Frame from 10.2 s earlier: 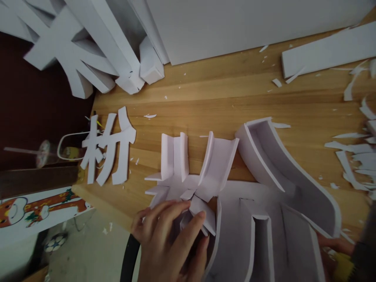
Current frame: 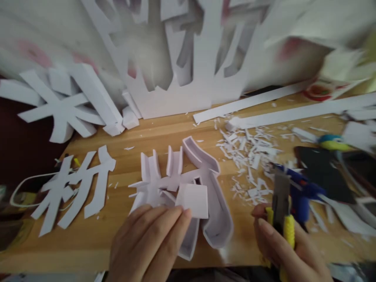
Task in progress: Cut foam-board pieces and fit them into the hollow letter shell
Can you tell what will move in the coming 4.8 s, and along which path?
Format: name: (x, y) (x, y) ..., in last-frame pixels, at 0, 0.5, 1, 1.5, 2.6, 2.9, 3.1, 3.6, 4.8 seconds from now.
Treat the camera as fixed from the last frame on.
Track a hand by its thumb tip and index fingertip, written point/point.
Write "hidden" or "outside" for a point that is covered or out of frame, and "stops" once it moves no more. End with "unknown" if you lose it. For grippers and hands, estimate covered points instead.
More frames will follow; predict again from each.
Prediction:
yellow utility knife: (281, 223) outside (290, 267) (287, 264) (292, 263) (295, 265) (301, 272) (295, 263) (285, 251)
small white foam-board piece: (193, 201) (272, 232) (256, 220) (256, 218) (252, 215) stops
left hand: (173, 230)/(192, 216) (274, 254)/(279, 251) (261, 239)/(264, 237) (261, 239)/(264, 236) (256, 234)/(263, 233) (256, 234)/(264, 234) (259, 235)/(266, 236) (259, 233)/(266, 235) (252, 222)/(259, 230)
right hand: (254, 222)/(250, 212) (296, 279)/(286, 266) (280, 261)/(267, 250) (275, 256)/(269, 257) (277, 256)/(278, 262) (288, 262)/(285, 264) (294, 273)/(286, 271) (282, 255)/(280, 260) (275, 244)/(273, 248)

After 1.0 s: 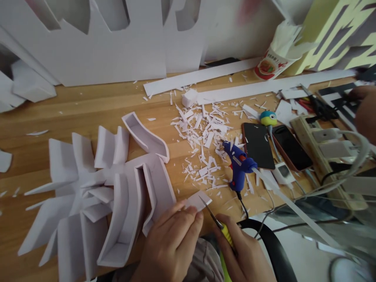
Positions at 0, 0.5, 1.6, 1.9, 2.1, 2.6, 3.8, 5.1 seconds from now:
yellow utility knife: (224, 231) (222, 230) (225, 229) (227, 231) (231, 234) (227, 230) (220, 223) (215, 218)
left hand: (197, 224)/(203, 218) (197, 224)/(203, 217) (192, 221)/(202, 214) (192, 222)/(202, 216) (194, 223)/(204, 218) (197, 217)/(204, 215) (192, 206)/(199, 211) (192, 209)/(201, 211)
right hand: (217, 230)/(209, 221) (213, 227)/(210, 226) (214, 227)/(216, 229) (222, 231)/(220, 232) (226, 237)/(221, 236) (217, 227)/(217, 228) (213, 218)/(213, 220) (210, 217)/(209, 215)

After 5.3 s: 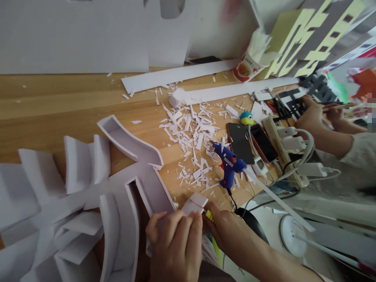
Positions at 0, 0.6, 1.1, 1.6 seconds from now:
yellow utility knife: (209, 215) (214, 217) (203, 172) hidden
small white foam-board piece: (194, 205) (223, 250) hidden hidden
left hand: (195, 218)/(201, 216) (205, 261)/(216, 252) unknown
right hand: (205, 216)/(204, 214) (210, 218)/(207, 214) (200, 179)/(199, 184) unknown

